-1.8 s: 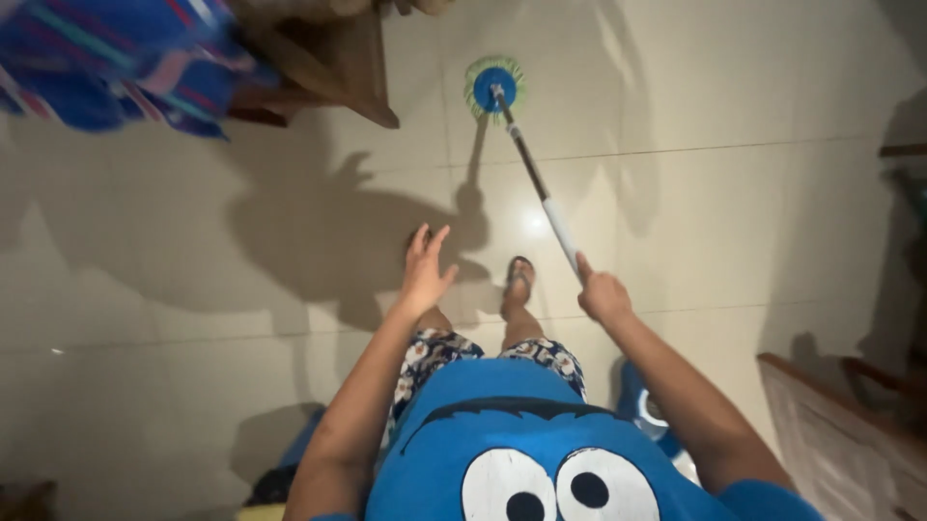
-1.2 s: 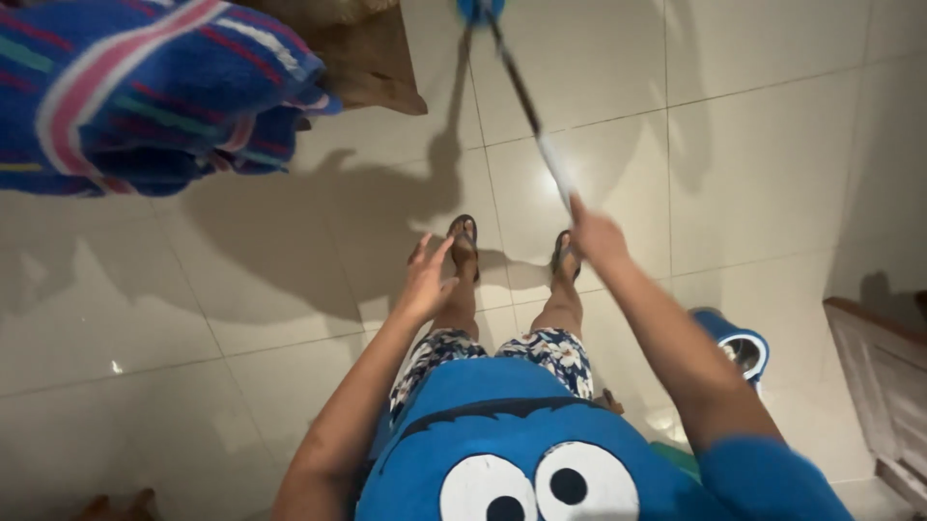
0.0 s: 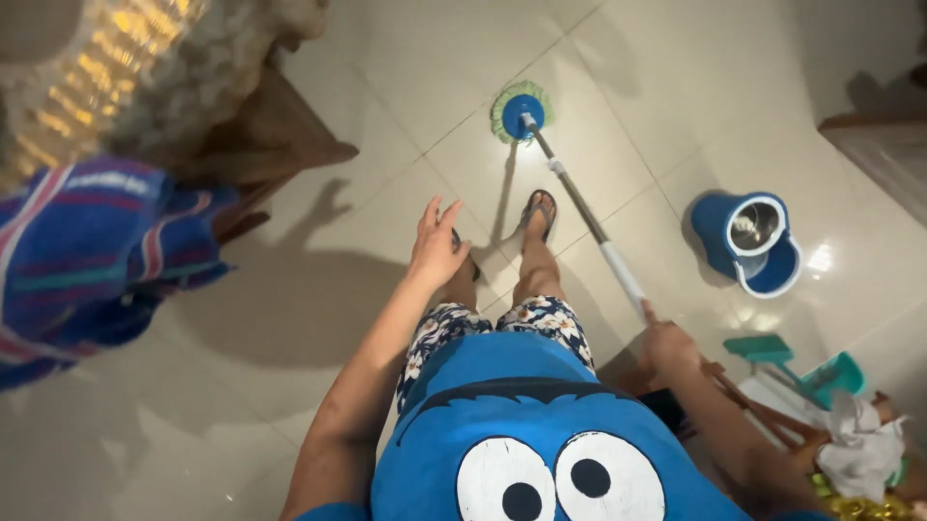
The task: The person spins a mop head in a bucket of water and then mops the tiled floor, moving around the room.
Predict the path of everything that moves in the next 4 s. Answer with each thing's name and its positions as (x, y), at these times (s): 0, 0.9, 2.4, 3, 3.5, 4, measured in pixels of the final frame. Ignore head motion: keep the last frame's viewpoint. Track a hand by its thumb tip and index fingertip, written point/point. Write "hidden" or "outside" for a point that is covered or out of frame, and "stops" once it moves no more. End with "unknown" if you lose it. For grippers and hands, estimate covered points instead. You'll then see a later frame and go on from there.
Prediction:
spin mop with blue and green head: (574, 197) (630, 59) (633, 118) outside outside outside
left hand: (467, 246)/(459, 201) (556, 247)/(550, 205) (562, 144)/(562, 91) (479, 72)/(461, 16) outside outside
right hand: (641, 359)/(648, 301) (672, 180)/(666, 152) (709, 245)/(698, 209) (641, 89)/(635, 64) outside outside

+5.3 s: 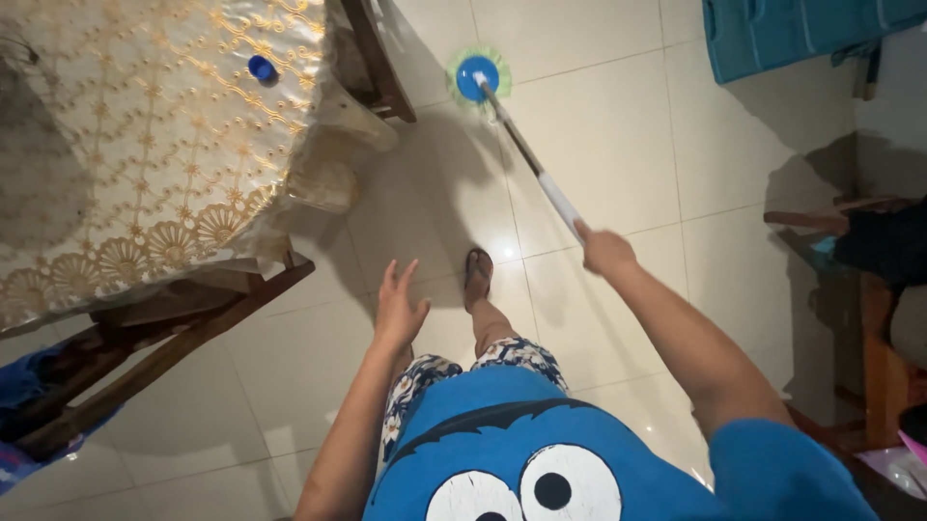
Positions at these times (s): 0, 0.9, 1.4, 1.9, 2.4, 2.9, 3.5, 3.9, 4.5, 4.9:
spin mop with blue and green head: (521, 145) (532, 186) (461, 74) (490, 78) (555, 253) (517, 454) (587, 444) (589, 497) outside (639, 484)
left hand: (428, 304)/(414, 262) (434, 296)/(423, 252) (398, 318)/(374, 283) (402, 320)/(380, 284) (416, 310)/(418, 264) (430, 386)/(459, 360) (446, 451)/(472, 426) (459, 498)/(488, 479) (473, 516)/(504, 496) (446, 520)/(468, 492)
right hand: (592, 260)/(576, 220) (625, 310)/(602, 274) (508, 166)/(510, 141) (550, 174)/(545, 152) (589, 392)/(586, 359) outside (522, 510)/(539, 496) outside outside outside/(602, 516)

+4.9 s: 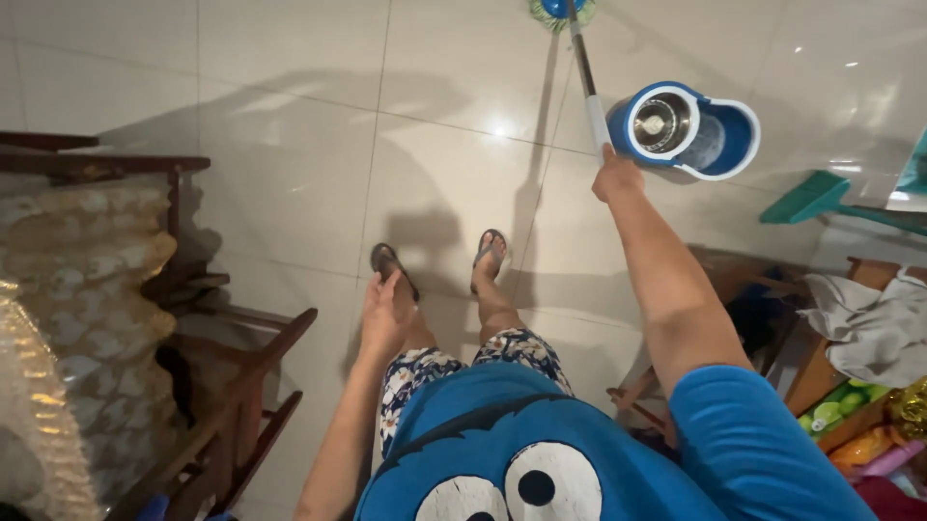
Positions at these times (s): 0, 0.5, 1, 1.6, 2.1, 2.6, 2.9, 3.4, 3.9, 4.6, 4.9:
spin mop with blue and green head: (585, 72) (560, 182) (527, 233) (573, 65) outside (555, 5) outside outside outside outside outside
left hand: (414, 308)/(398, 272) (397, 295)/(386, 254) (366, 286)/(363, 240) (391, 211)/(377, 166) (447, 166)/(431, 113) (456, 99)/(445, 41) (402, 2)/outside outside outside outside outside
right hand: (606, 178)/(609, 139) (594, 306)/(595, 267) (538, 348)/(556, 324) (596, 183)/(599, 153) (649, 73)/(645, 44) (621, 145)/(613, 103) (580, 69)/(578, 27) outside outside outside outside

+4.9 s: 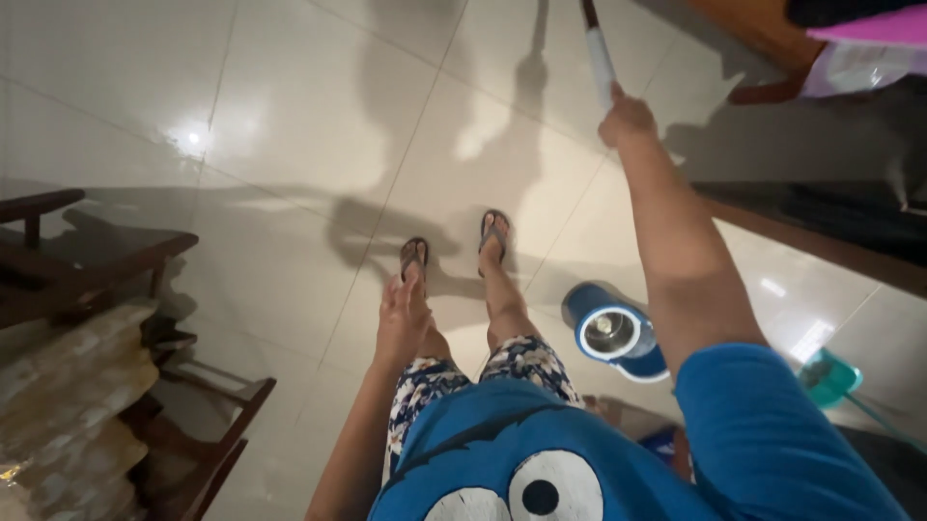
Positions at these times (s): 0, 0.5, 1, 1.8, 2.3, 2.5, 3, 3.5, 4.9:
spin mop with blue and green head: (591, 20) (569, 187) (539, 351) (556, 351) (520, 391) (505, 343) (472, 388) (475, 397) (446, 403)
left hand: (429, 315)/(412, 276) (403, 313)/(392, 274) (424, 337)/(439, 309) (434, 428)/(438, 395) (425, 449)/(423, 420) (393, 459)/(387, 430) (327, 469)/(323, 452) (347, 466)/(348, 442) (327, 502)/(314, 479)
right hand: (614, 130)/(618, 82) (593, 324)/(598, 285) (530, 478)/(541, 444) (562, 465)/(564, 430) (552, 503)/(551, 464) (528, 449)/(537, 411) (485, 498)/(497, 470) (476, 487)/(492, 461) (502, 520)/(497, 475)

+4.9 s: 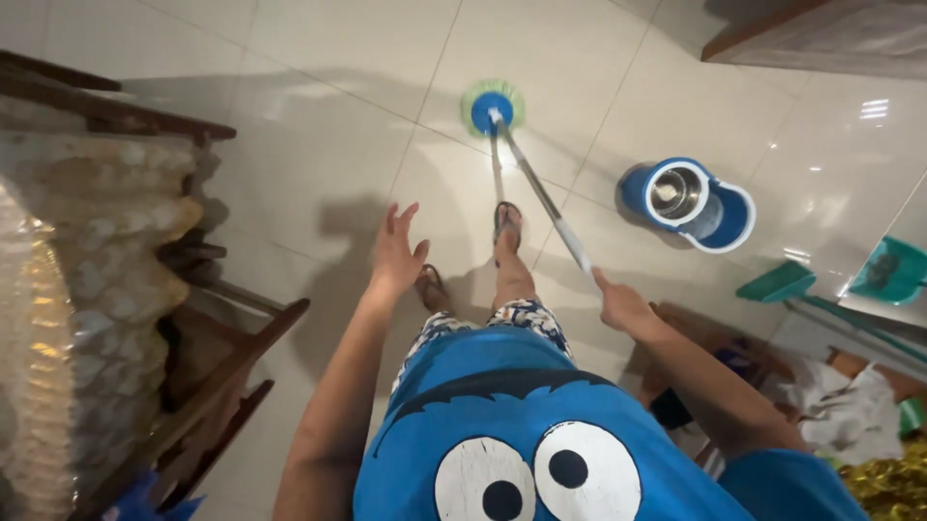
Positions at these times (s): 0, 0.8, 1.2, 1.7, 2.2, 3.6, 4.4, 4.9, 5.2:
spin mop with blue and green head: (536, 185) (488, 109) (482, 64) (475, 122) (452, 57) (485, 176) (419, 207) (374, 174) (332, 117)
left hand: (425, 245)/(413, 205) (388, 269)/(366, 235) (405, 273)/(381, 245) (410, 250)/(381, 220) (425, 275)/(395, 251) (420, 258)/(389, 231) (339, 368)/(303, 348) (293, 366)/(256, 347) (274, 303)/(236, 284)
right hand: (611, 311)/(597, 265) (537, 207)/(540, 166) (556, 163)/(546, 119) (570, 202)/(554, 173) (556, 122)/(535, 91) (605, 229)/(572, 201) (501, 249)/(481, 220) (466, 212)/(446, 184) (427, 156)/(408, 127)

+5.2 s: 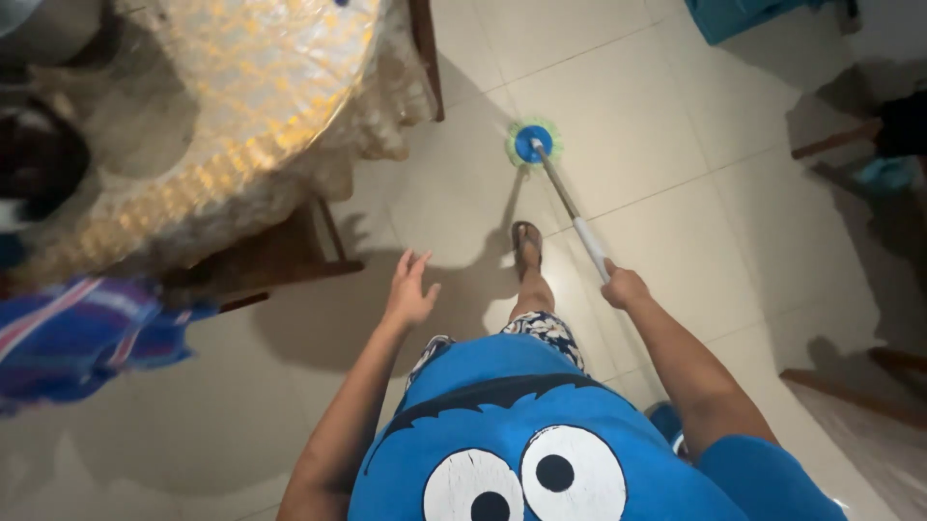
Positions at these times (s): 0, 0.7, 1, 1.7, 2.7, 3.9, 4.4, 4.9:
spin mop with blue and green head: (566, 201) (565, 1) outside (649, 156) (637, 13) (620, 306) (657, 248) (704, 200)
left hand: (436, 286)/(427, 249) (506, 185)/(491, 154) (520, 181)/(503, 155) (540, 161)/(541, 125) (496, 189)/(483, 161) (507, 250)/(522, 217) (518, 253)/(531, 219) (582, 261)/(592, 228)
right hand: (605, 284)/(607, 254) (604, 63)/(603, 59) (610, 24)/(610, 23) (703, 266)/(701, 245) (635, 92)/(643, 73) (626, 434)/(631, 402) (651, 346)/(656, 320) (703, 290)/(703, 274)

